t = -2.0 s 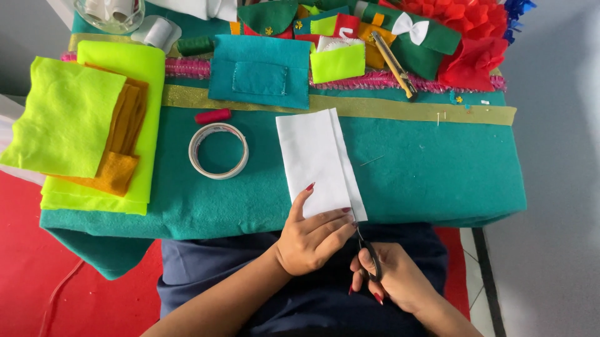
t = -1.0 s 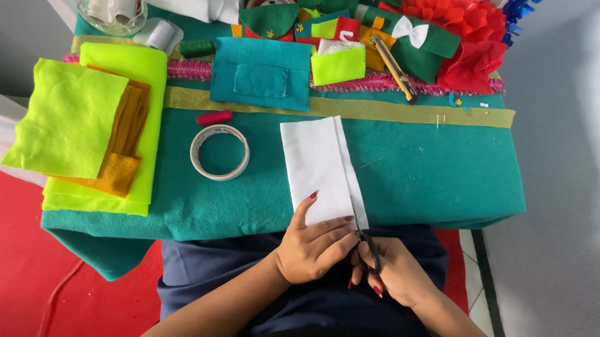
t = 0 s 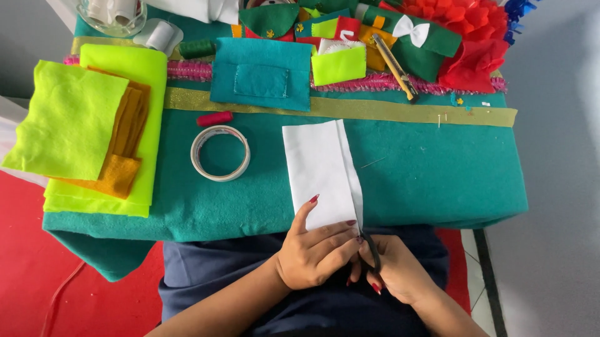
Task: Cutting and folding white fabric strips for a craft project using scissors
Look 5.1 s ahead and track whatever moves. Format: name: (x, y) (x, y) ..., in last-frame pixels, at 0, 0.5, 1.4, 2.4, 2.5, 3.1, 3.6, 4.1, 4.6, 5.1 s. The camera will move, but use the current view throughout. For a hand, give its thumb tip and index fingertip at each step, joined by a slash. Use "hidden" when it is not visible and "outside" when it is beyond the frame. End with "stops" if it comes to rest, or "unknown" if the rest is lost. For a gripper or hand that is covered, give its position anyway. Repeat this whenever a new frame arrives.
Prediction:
folded white felt piece: (323, 181) (325, 183) (323, 183) (324, 186) (325, 188) (325, 196) (324, 196) (324, 196) (326, 203) (325, 203)
black-handled scissors: (366, 238) (366, 232) (366, 231) (368, 229) (368, 227) (367, 226) stops
left hand: (352, 251)/(355, 243) (347, 253)/(351, 247) (353, 257)/(351, 249) (352, 262)/(350, 254) (349, 259)/(350, 257) (346, 268)/(351, 267) (346, 269)/(351, 268) (345, 266)/(352, 265) (347, 277)/(359, 277) (346, 276)/(356, 275)
right hand: (359, 239)/(354, 269) (362, 237)/(355, 263) (358, 235)/(352, 260) (361, 228)/(357, 261) (360, 227)/(357, 253) (357, 227)/(367, 261) (358, 227)/(363, 256) (358, 227)/(365, 257) (357, 225)/(363, 252) (356, 226)/(365, 251)

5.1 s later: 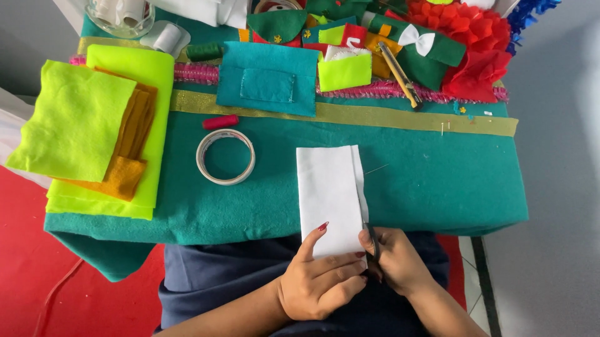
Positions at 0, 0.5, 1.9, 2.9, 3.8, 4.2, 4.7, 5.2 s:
folded white felt piece: (332, 208) (337, 218) (340, 228) (340, 233) (339, 234) (343, 246) stops
black-handled scissors: (370, 227) (374, 223) (374, 218) (373, 216) (375, 216) stops
left hand: (352, 282)/(361, 281) (357, 297)/(366, 298) (369, 306)/(372, 309) (364, 313)/(374, 315) (370, 315)/(373, 313) (365, 321)/(379, 329) (366, 327)/(376, 325) (361, 320)/(380, 330)
right hand: (361, 231)/(368, 256) (364, 225)/(370, 252) (366, 218)/(366, 247) (366, 217)/(358, 245) (369, 219)/(379, 251) (373, 218)/(375, 247) stops

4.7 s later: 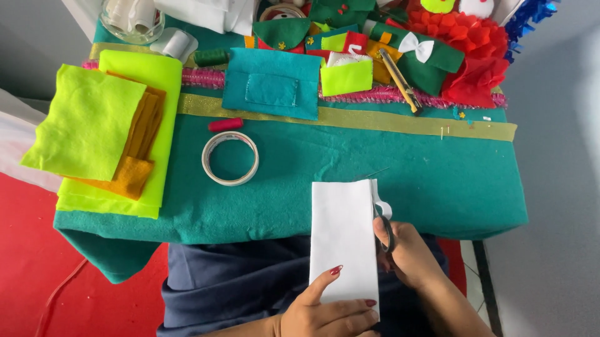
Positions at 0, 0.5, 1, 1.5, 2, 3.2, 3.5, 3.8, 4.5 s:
folded white felt piece: (343, 250) (343, 250) (342, 250) (342, 250) (337, 239) (331, 190) (329, 188) (324, 185) (320, 187)
black-handled scissors: (381, 217) (379, 216) (377, 215) (377, 217) (454, 181) (496, 174) (408, 184) (395, 193) (367, 208)
long thin white felt strip: hidden hidden hidden hidden (388, 203) (459, 169) stops
left hand: (367, 326)/(377, 324) (361, 320)/(380, 329) (363, 320)/(380, 330) (367, 323)/(382, 331) (342, 310)/(344, 309) (315, 182)/(325, 171) (332, 188)/(322, 166) (330, 187)/(320, 167) (326, 187)/(316, 161)
right hand: (374, 219)/(377, 248) (371, 218)/(376, 246) (367, 217)/(377, 245) (367, 222)/(373, 245) (453, 178)/(434, 195) (458, 179)/(470, 169) (372, 199)/(387, 184) (372, 207)/(383, 210) (355, 219)/(372, 234)

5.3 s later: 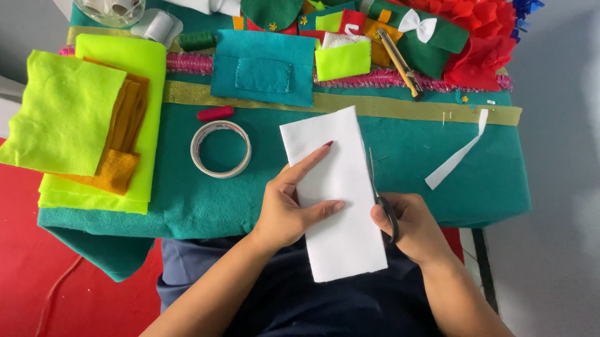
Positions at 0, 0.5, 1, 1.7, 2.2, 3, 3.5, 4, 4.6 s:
folded white felt piece: (334, 194) (337, 198) (338, 198) (339, 200) (340, 202) (343, 207) (344, 211) stops
black-handled scissors: (379, 198) (379, 197) (378, 196) (380, 195) (381, 193) (384, 189) (385, 184) stops
left hand: (340, 203)/(322, 147) (343, 208)/(330, 152) (343, 208)/(329, 152) (346, 212)/(335, 152) (347, 215)/(335, 156) (350, 221)/(342, 161) (350, 223)/(344, 162) (350, 224)/(345, 165) (349, 227)/(348, 167)
right hand: (355, 198)/(382, 232) (365, 200)/(390, 232) (363, 200)/(390, 230) (369, 200)/(389, 227) (368, 195)/(389, 229) (365, 193)/(388, 228) (370, 185)/(388, 218) (370, 186)/(393, 218) (374, 183)/(396, 216)

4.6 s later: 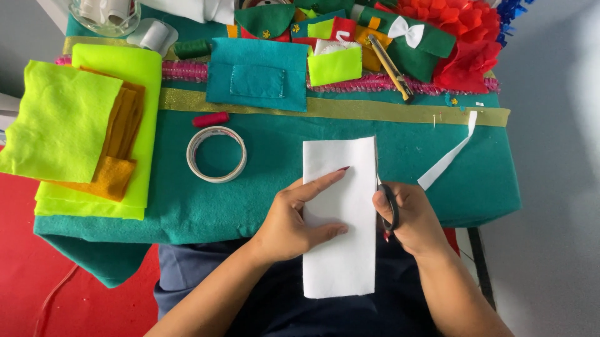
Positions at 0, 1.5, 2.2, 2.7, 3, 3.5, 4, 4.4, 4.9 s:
folded white felt piece: (339, 217) (335, 213) (330, 202) (331, 202) (329, 200) (324, 195) (320, 182) (294, 156) (316, 190)
black-handled scissors: (381, 185) (390, 175) (374, 205) (373, 206) (371, 204) (411, 182) (409, 196) (423, 186) (417, 180)
left hand: (343, 229)/(342, 170) (341, 226)/(337, 166) (337, 217)/(324, 157) (338, 215)/(323, 157) (338, 213)/(322, 153) (333, 209)/(313, 149) (331, 209)/(305, 141) (308, 184)/(270, 113) (308, 190)/(301, 136)
right hand: (367, 185)/(389, 217) (368, 175)/(391, 208) (359, 217)/(385, 231) (357, 212)/(386, 231) (351, 211)/(380, 231) (383, 187)/(399, 213) (359, 220)/(374, 186) (384, 203)/(403, 185) (395, 191)/(414, 197)

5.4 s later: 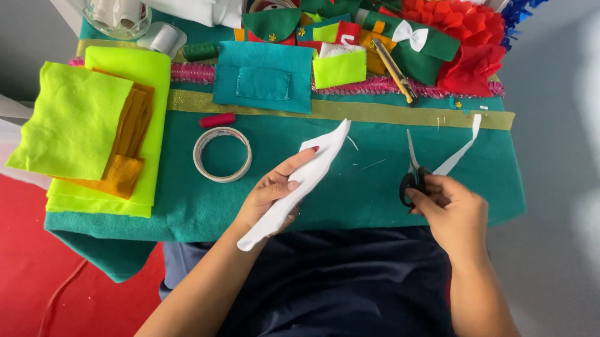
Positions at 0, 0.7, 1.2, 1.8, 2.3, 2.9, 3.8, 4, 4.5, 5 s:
folded white felt piece: (298, 183) (319, 193) (339, 193) (339, 202) (340, 180) (341, 197) (341, 198) (369, 205) (341, 203) (356, 221)
left hand: (294, 190)/(308, 152) (301, 204)/(335, 216) (321, 196)/(326, 184) (337, 173)/(345, 184) (331, 151)/(333, 136) (317, 181)/(328, 189) (321, 187)/(325, 158) (311, 172)/(314, 157) (322, 191)/(287, 136) (362, 271)/(317, 160)
right hand: (409, 192)/(418, 182) (378, 225)/(398, 158) (365, 215)/(366, 206) (364, 187)/(366, 184) (365, 143)/(366, 143) (376, 185)/(365, 187) (389, 187)/(384, 187) (417, 233)/(422, 220) (382, 222)/(382, 212) (383, 204)/(395, 199)

